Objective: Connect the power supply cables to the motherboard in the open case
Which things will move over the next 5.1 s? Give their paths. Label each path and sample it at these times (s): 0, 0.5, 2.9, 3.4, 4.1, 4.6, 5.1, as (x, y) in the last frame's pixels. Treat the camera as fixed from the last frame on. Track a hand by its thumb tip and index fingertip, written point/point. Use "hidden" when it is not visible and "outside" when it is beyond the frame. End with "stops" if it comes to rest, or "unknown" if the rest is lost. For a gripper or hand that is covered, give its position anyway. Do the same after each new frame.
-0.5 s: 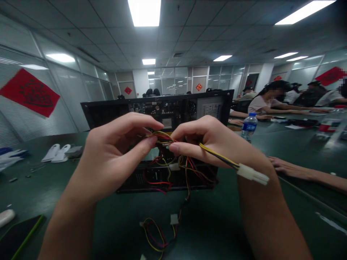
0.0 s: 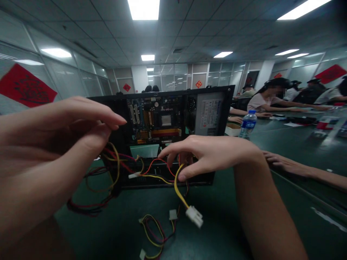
multicolored main power cable with black connector: hidden hidden (164, 167) (165, 166) (162, 135) (159, 134) (159, 138)
yellow and black cable with white plug: (190, 211) (196, 226) stops
red and yellow drive power cable: (138, 175) (112, 204) (138, 233) stops
right hand: (179, 182)/(159, 163) (169, 159)/(169, 160) unknown

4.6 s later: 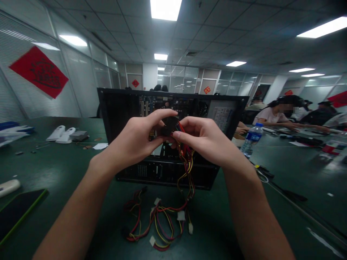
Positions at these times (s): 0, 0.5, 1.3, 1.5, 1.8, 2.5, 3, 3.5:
multicolored main power cable with black connector: (172, 131) (172, 135) (170, 140) (166, 141) (168, 150) (171, 150) (169, 150) (169, 147)
left hand: (167, 137)/(174, 116) (164, 137)/(172, 117) (161, 140)/(170, 122) (157, 137)/(165, 121) (157, 140)/(166, 125) (161, 143)/(166, 138) (161, 144)/(164, 146) (166, 142)/(165, 143)
right hand: (168, 135)/(173, 136) (166, 134)/(175, 139) (168, 129)/(170, 138) (173, 130)/(162, 127) (165, 139)/(158, 137) (171, 141)/(168, 139) (172, 147)/(169, 146) (180, 147)/(176, 144)

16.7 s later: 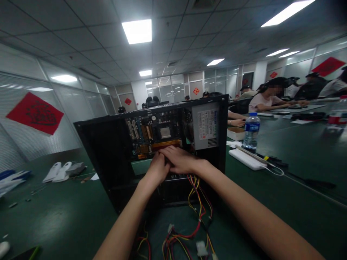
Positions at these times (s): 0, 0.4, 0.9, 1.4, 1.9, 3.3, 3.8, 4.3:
multicolored main power cable with black connector: (170, 168) (171, 169) hidden hidden hidden (173, 168) (174, 170) (178, 169)
left hand: (168, 162)/(168, 155) (167, 162)/(167, 160) (167, 162)/(167, 161) (166, 161)/(165, 159) (166, 160)/(166, 160) (168, 159)/(168, 159) (170, 162)/(170, 168) (172, 163)/(172, 170)
right hand: (170, 167)/(158, 154) (171, 167)/(159, 154) (170, 166)/(159, 154) (170, 163)/(160, 153) (171, 161)/(162, 153) (170, 159)/(163, 154) (176, 167)/(174, 168) unknown

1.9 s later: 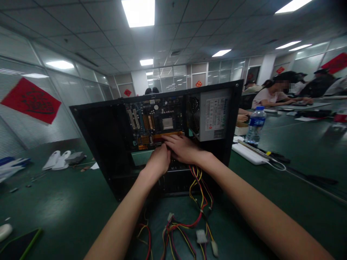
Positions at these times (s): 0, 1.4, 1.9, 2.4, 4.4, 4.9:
multicolored main power cable with black connector: hidden (174, 160) (175, 162) (180, 161) (173, 168) (176, 167)
left hand: (168, 151)/(167, 151) (169, 150)/(169, 151) (172, 154)/(171, 160) (174, 155)/(173, 161) (167, 157)/(169, 165) (170, 143)/(168, 160)
right hand: (172, 152)/(163, 144) (172, 150)/(164, 145) (178, 159)/(175, 160) unknown

